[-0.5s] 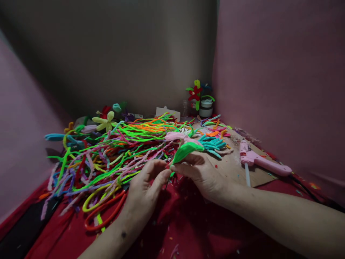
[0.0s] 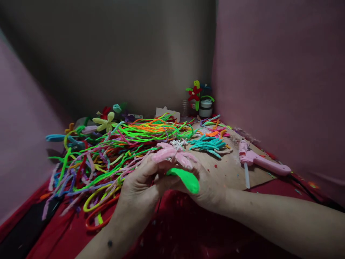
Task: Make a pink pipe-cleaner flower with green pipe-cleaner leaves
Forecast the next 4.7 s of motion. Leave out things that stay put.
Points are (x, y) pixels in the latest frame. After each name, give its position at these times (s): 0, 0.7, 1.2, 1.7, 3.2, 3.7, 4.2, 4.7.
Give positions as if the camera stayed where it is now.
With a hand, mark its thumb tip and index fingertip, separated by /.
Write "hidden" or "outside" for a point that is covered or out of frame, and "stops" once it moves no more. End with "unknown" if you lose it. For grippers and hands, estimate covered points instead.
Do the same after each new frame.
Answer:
pink pipe-cleaner flower with green leaf: (177, 163) (169, 161) (181, 145) (182, 146) (179, 145) stops
left hand: (177, 178)/(176, 158) (171, 178)/(171, 157) (172, 171)/(169, 158) (174, 170)/(174, 180) (172, 174)/(174, 177) (170, 171)/(169, 179) (169, 174)/(169, 182) (172, 173)/(172, 181)
right hand: (165, 186)/(161, 185) (163, 189)/(163, 194) (172, 168)/(174, 171) (173, 166)/(174, 169) (172, 168)/(171, 167) (172, 167)/(167, 166) (171, 173)/(167, 168) (173, 169)/(172, 171)

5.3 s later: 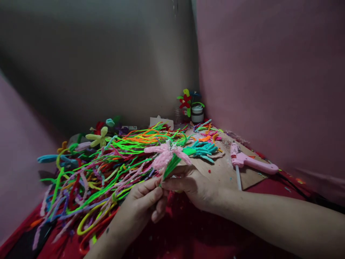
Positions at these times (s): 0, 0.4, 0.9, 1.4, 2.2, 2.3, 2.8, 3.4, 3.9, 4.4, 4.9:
pink pipe-cleaner flower with green leaf: (169, 158) (171, 160) (171, 159) (165, 149) (178, 155) (175, 152) (164, 147) (169, 148) (170, 147) (165, 145) (167, 145)
left hand: (165, 187)/(168, 196) (165, 188)/(168, 181) (163, 185)/(161, 193) (161, 175)/(160, 189) (163, 175)/(166, 180) (163, 173)/(165, 181) (163, 174)/(164, 179) (171, 177)/(173, 180) (170, 173)/(171, 184) (167, 171)/(167, 176) (164, 174)/(166, 183)
right hand: (164, 182)/(166, 189) (164, 181)/(165, 181) (161, 177)/(168, 194) (161, 173)/(161, 169) unknown

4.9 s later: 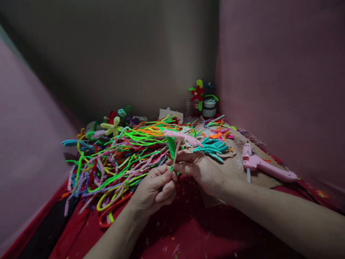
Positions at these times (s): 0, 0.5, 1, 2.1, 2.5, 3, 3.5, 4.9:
pink pipe-cleaner flower with green leaf: (178, 142) (180, 143) (182, 144) (187, 145) (182, 144) (186, 145) (184, 146) (183, 141)
left hand: (173, 170)/(175, 179) (176, 172)/(180, 180) (178, 169)/(177, 182) (175, 170)/(176, 169) (175, 169)/(178, 175) (175, 170)/(177, 177) (178, 174)/(180, 172) (167, 161)/(170, 164)
right hand: (171, 165)/(169, 168) (175, 167)/(172, 166) (175, 164)/(171, 167) (174, 164)/(171, 165) (174, 167)/(168, 168) (175, 168)/(174, 170) (175, 168)/(180, 168) (177, 164)/(176, 161)

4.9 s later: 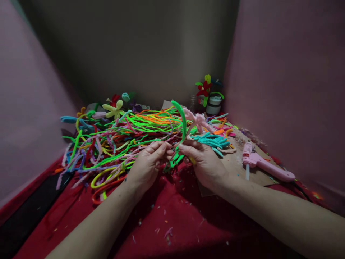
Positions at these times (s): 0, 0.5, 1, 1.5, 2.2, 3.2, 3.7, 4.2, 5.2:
pink pipe-cleaner flower with green leaf: (188, 125) (186, 129) (185, 129) (185, 130) (185, 128) (187, 129) (188, 130) stops
left hand: (168, 146)/(171, 149) (165, 145)/(162, 162) (176, 152)/(175, 164) (176, 159)/(180, 161) (176, 153)/(173, 160) (175, 154)/(178, 162) (175, 158)/(176, 164) (178, 157)/(178, 162) (174, 162)/(178, 173)
right hand: (180, 147)/(178, 144) (178, 149)/(181, 153) (177, 150)/(179, 152) (177, 151)/(173, 153) (177, 148)/(171, 150) (178, 151)/(179, 152) (178, 152)/(181, 152) unknown

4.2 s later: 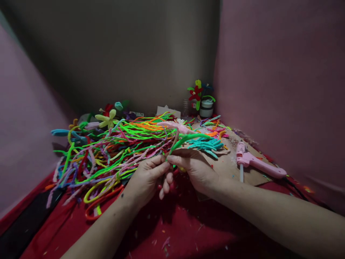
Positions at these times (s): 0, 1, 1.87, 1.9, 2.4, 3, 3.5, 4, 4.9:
pink pipe-cleaner flower with green leaf: (179, 135) (177, 138) (164, 150) (164, 150) (161, 152) (174, 138) (180, 138) (173, 132) (178, 133)
left hand: (172, 163)/(172, 168) (168, 169)/(172, 180) (170, 168)/(166, 163) (170, 167)/(166, 163) (167, 169)/(163, 167) (170, 162)/(166, 153) (169, 165)/(171, 163) (169, 161)/(167, 171) (169, 164)/(171, 172)

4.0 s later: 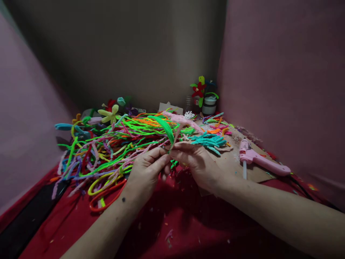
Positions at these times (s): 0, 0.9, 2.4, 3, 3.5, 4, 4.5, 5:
pink pipe-cleaner flower with green leaf: (177, 127) (182, 128) (190, 132) (184, 133) (177, 124) (181, 126) (179, 126) (178, 124)
left hand: (172, 156)/(170, 165) (172, 159)/(174, 166) (174, 159)/(177, 158) (172, 158)/(175, 164) (171, 157)/(169, 166) (175, 161)/(176, 162) (174, 155)/(175, 159) (171, 156)/(173, 165)

